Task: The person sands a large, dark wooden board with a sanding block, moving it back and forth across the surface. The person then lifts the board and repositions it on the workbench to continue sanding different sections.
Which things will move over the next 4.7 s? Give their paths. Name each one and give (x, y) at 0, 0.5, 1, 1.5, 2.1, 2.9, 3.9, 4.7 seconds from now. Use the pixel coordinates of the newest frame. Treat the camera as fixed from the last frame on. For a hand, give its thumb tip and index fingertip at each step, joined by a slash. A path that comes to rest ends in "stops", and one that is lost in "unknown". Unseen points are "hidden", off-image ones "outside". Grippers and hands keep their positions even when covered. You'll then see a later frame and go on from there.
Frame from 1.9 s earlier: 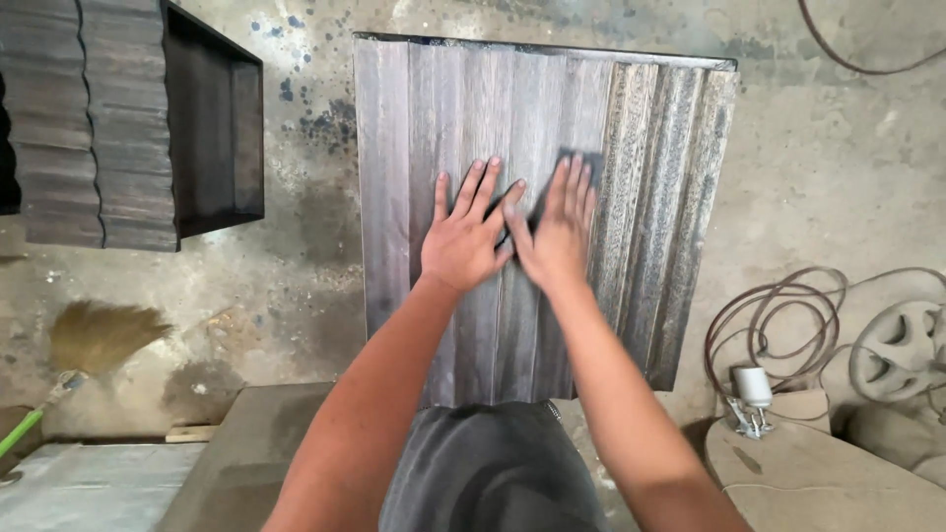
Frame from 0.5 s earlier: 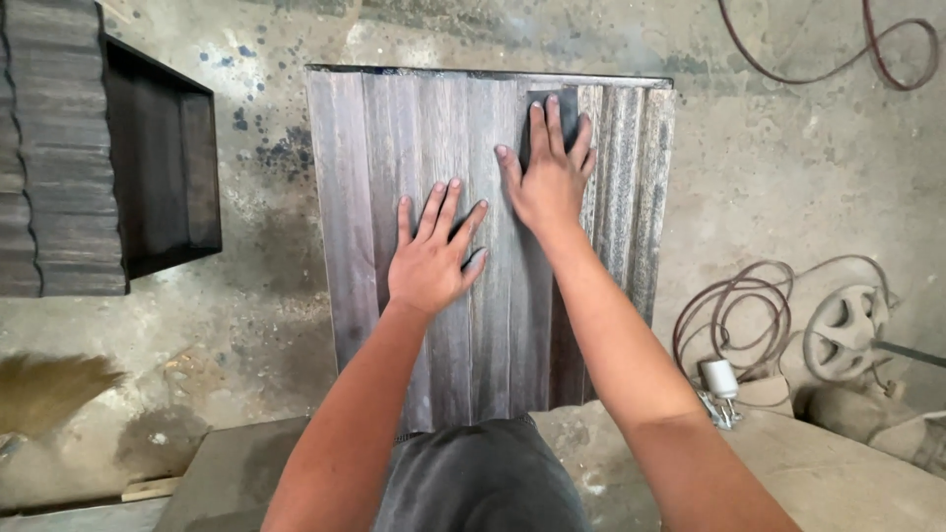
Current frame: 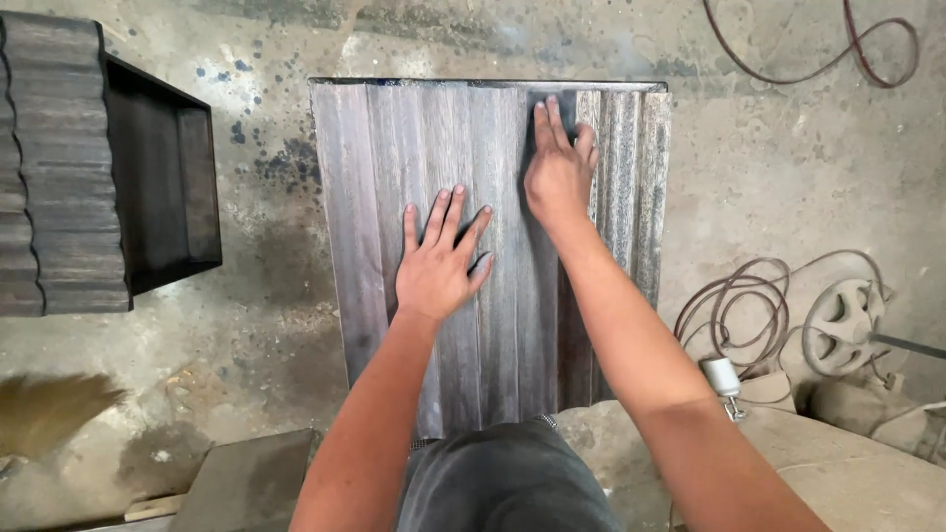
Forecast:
gray sanding block: (551, 120) (551, 129) (549, 130) (552, 105) (541, 192) (520, 468) (659, 382) (624, 414)
left hand: (491, 255)/(490, 207) (492, 254)/(490, 207) (494, 255)/(489, 206) (491, 256)/(491, 208) (490, 255)/(490, 208) (496, 268)/(532, 245) (450, 444)/(425, 398) (642, 439)/(640, 390)
right hand: (552, 154)/(542, 113) (547, 166)/(541, 117) (549, 164)/(543, 114) (543, 145)/(542, 109) (537, 217)/(526, 177) (534, 482)/(529, 444) (679, 393)/(684, 384) (625, 381)/(618, 364)

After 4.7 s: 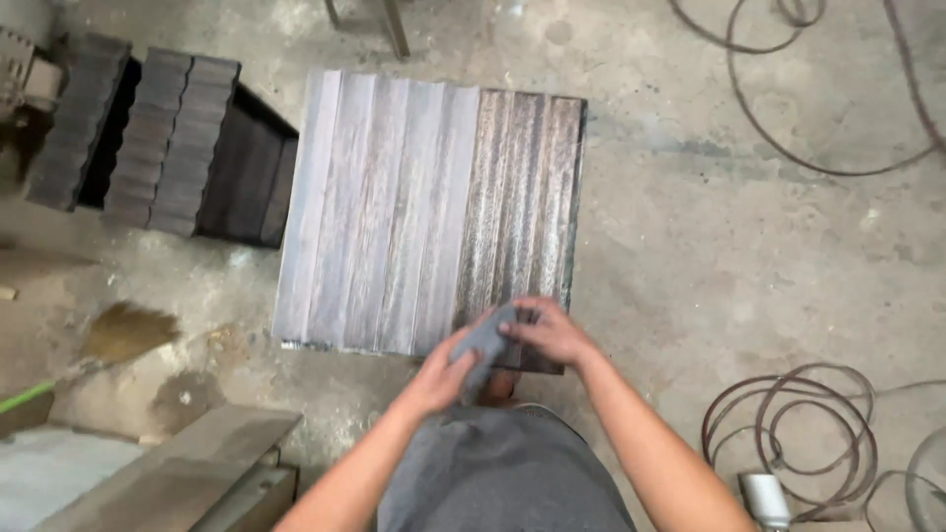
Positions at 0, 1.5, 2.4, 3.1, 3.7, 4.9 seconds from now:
gray sanding block: (485, 341) (469, 323) (470, 343) (476, 291) (475, 325) (480, 260)
left hand: (483, 353)/(492, 310) (489, 361)/(481, 316) (482, 364)/(483, 324) (510, 319)/(490, 283) (508, 344)/(488, 304) (509, 279)/(494, 243)
right hand: (502, 322)/(501, 308) (525, 233)/(549, 201) stops

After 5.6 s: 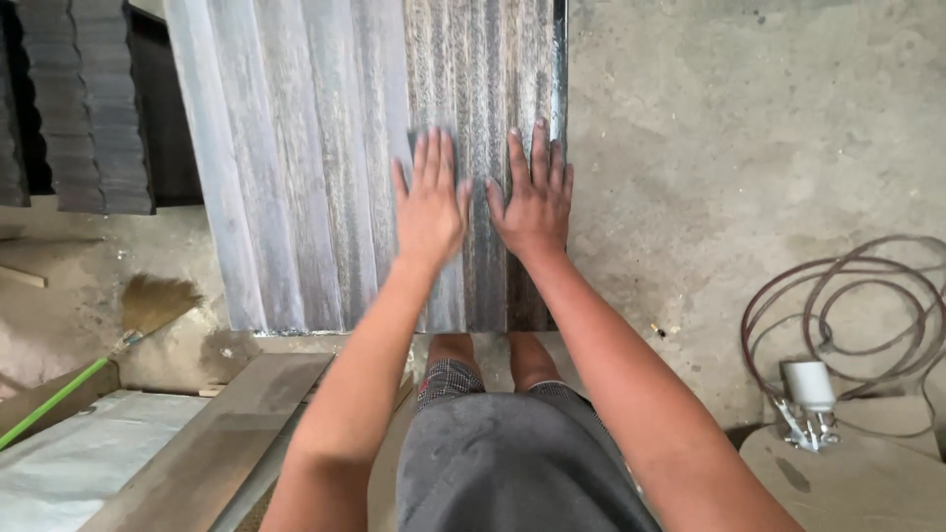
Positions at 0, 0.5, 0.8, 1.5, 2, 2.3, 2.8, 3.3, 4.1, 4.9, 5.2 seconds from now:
gray sanding block: (433, 158) (435, 186) (430, 105) (428, 148) (427, 139) (418, 14) (409, 21) (410, 49) (416, 92) (427, 14) outside
left hand: (472, 182)/(448, 138) (475, 211)/(452, 163) (478, 133)/(446, 85) (470, 168)/(446, 117) (467, 158)/(445, 109) (464, 53)/(436, 1) (457, 46)/outside (451, 67)/(428, 20) (461, 106)/(434, 50) (474, 43)/outside outside

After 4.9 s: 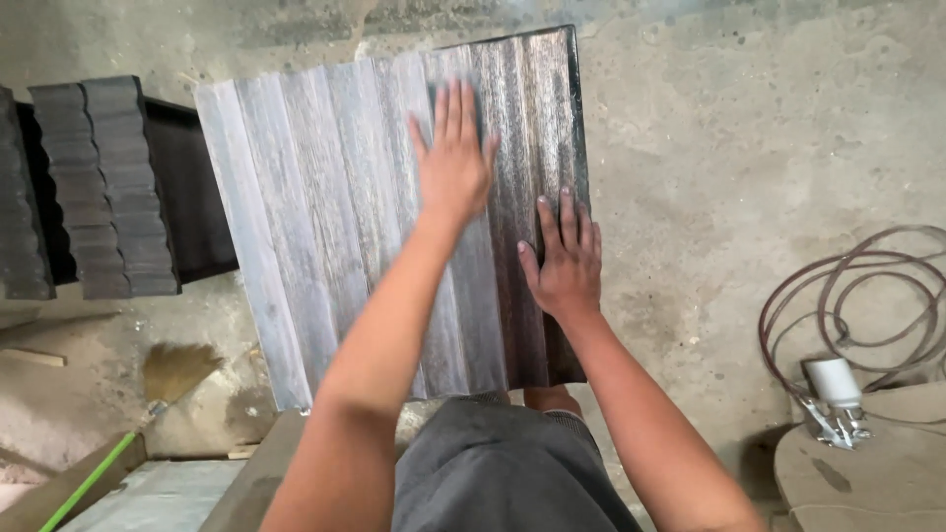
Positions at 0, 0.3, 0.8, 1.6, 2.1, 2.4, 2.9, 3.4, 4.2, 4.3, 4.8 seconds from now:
gray sanding block: (452, 108) (450, 57) (481, 251) (524, 517) (692, 391) (752, 435) (504, 332) (500, 229) (469, 100) (477, 144) (478, 120)
left hand: (499, 129)/(465, 82) (499, 81)/(459, 37) (506, 104)/(477, 67) (507, 512)/(507, 481) (505, 381)/(468, 326) (461, 329)/(434, 274) (409, 179)/(389, 128) (412, 170)/(397, 119) stops
right hand: (521, 245)/(542, 200) (522, 243)/(543, 200) (524, 240)/(545, 197) (558, 390)/(546, 342) (697, 398)/(702, 385) (759, 441)/(779, 433) (497, 365)/(491, 318) (461, 251)/(486, 205) (434, 124)/(459, 73) (439, 159)/(464, 111) (437, 140)/(465, 94)

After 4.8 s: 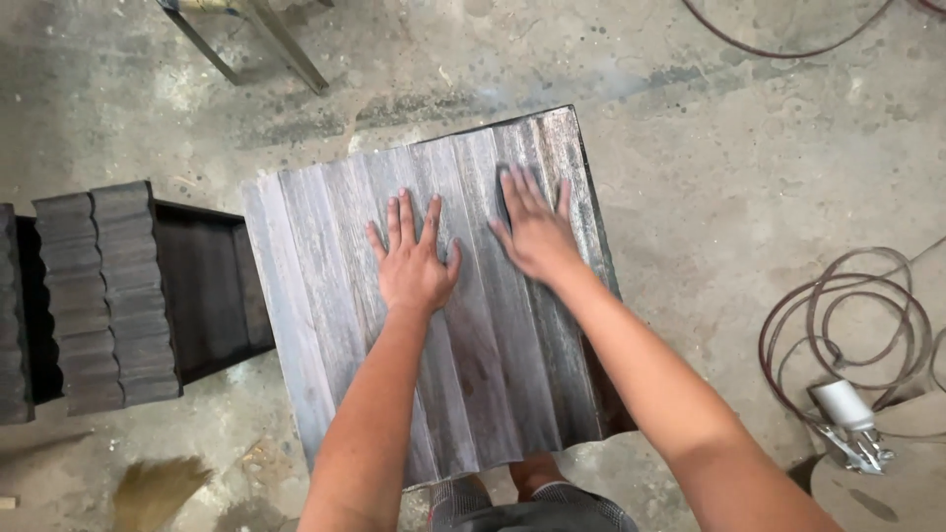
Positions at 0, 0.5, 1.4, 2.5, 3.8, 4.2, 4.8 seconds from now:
gray sanding block: (517, 192) (514, 143) (514, 139) (531, 233) hidden (566, 384) (572, 401)
left hand: (456, 243)/(435, 196) (455, 242)/(434, 196) (455, 243)/(434, 195) (458, 244)/(436, 196) (459, 238)/(438, 196) (468, 252)/(437, 214) (487, 296)/(460, 258)
right hand: (484, 213)/(501, 172) (478, 177)/(500, 138) (482, 172)/(501, 131) (503, 275)/(517, 227) unknown

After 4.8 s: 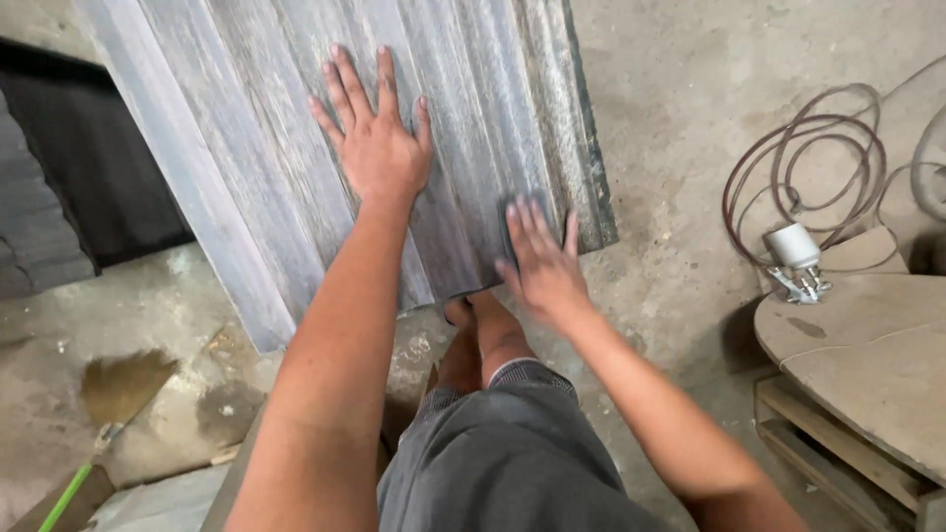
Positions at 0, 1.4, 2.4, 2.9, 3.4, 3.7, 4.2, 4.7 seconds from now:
gray sanding block: (528, 223) (500, 108) (542, 242) (549, 282) (518, 209) (525, 262) (523, 203) (720, 417)
left hand: (420, 101)/(380, 50) (421, 101)/(385, 61) (421, 104)/(396, 78) unknown
right hand: (491, 258)/(509, 204) (460, 137)/(484, 100) (522, 291)/(528, 235) (531, 318)/(532, 267) (496, 241)/(506, 189) (499, 273)/(511, 221) (504, 224)/(506, 170) (734, 411)/(740, 406)

